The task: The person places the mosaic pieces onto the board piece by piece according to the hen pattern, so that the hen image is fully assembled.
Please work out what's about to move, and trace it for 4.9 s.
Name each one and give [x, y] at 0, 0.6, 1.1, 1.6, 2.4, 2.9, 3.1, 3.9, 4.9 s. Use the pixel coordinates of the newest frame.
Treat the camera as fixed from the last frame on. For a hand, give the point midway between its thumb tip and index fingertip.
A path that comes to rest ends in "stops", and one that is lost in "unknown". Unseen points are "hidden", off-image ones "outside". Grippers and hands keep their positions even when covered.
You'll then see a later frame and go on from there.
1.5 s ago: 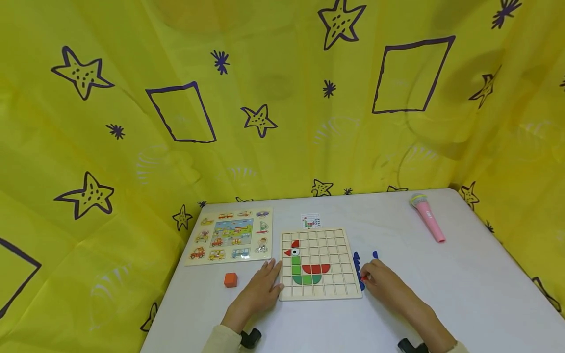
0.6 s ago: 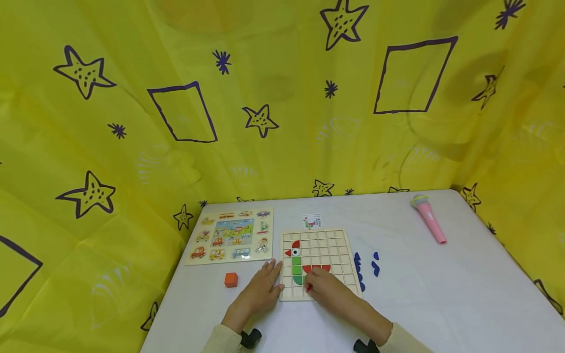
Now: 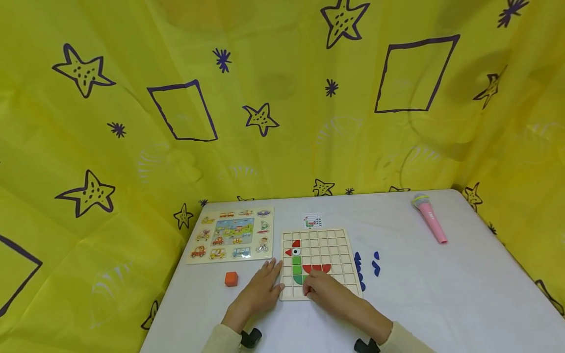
blue semicircle mosaic piece: [377, 256] [377, 256] [377, 256] [376, 254] [380, 252] [380, 252] [380, 251] [376, 250] [327, 257]
right hand: [310, 298] [309, 297] [328, 274] [377, 255] [388, 252] [384, 254] [384, 254] [380, 255] [330, 260]

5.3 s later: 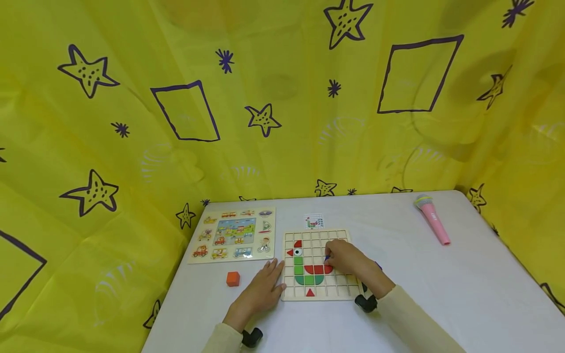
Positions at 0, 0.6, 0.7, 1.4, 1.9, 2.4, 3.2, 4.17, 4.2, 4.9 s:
right hand: [330, 262] [331, 260] [331, 260] [327, 262] [333, 261] [333, 263] [331, 260] [347, 251] [349, 250] [382, 263]

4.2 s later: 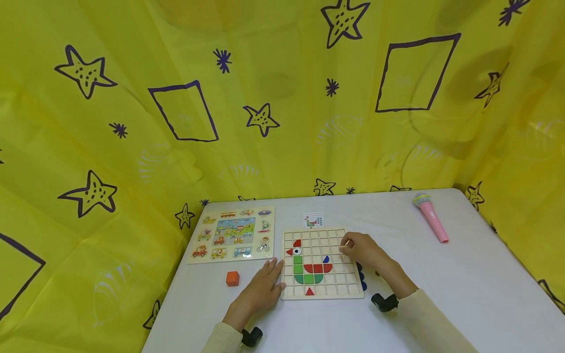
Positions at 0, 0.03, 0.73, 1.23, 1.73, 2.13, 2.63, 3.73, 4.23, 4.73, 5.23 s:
blue semicircle mosaic piece: hidden hidden [375, 264] [379, 259] [382, 254] [383, 253] [378, 249] [336, 246] stops
right hand: [346, 250] [348, 249] [381, 261] [382, 258] [388, 258] [387, 256] [382, 253] [338, 252] [338, 250] [340, 248] [365, 251]

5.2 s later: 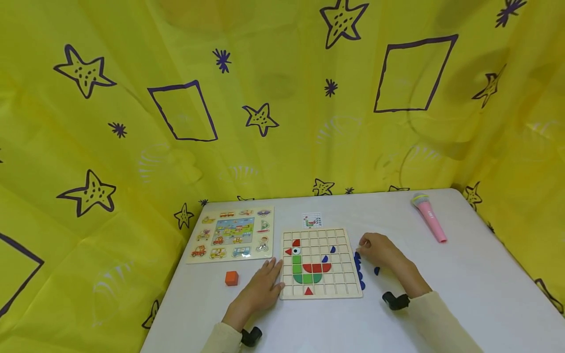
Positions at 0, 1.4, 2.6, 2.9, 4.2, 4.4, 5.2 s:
blue semicircle mosaic piece: [377, 271] [378, 267] [378, 260] [369, 254] [334, 258] stops
right hand: [364, 251] [386, 268] [379, 264] [372, 258] [339, 259] [339, 259] [365, 248]

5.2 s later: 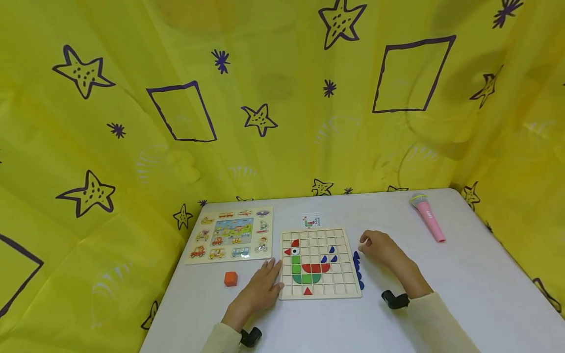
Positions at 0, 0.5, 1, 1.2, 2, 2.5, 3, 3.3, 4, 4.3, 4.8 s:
blue semicircle mosaic piece: [356, 255] [356, 253] [359, 252] [363, 253] [362, 250] [362, 252] [347, 257] [340, 263] [335, 266] stops
right hand: [364, 248] [362, 254] [367, 252] [371, 253] [365, 253] [365, 255] [351, 261] [342, 267] [337, 269] [338, 268] [342, 265]

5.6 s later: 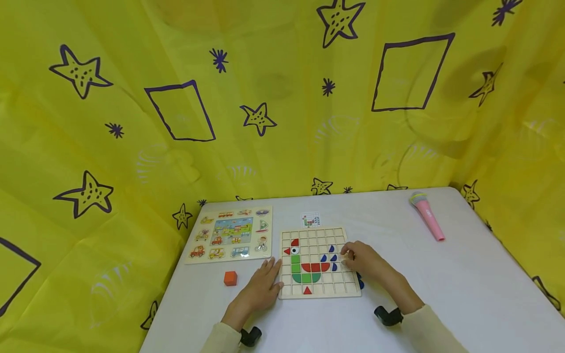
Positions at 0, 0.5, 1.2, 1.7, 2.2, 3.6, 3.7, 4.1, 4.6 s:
blue semicircle mosaic piece: hidden hidden hidden [356, 258] [357, 254] [353, 245] [350, 245] [341, 247] [341, 246]
right hand: [347, 261] [337, 269] [349, 257] [361, 260] [364, 257] [360, 250] [356, 250] [346, 252] [346, 251]

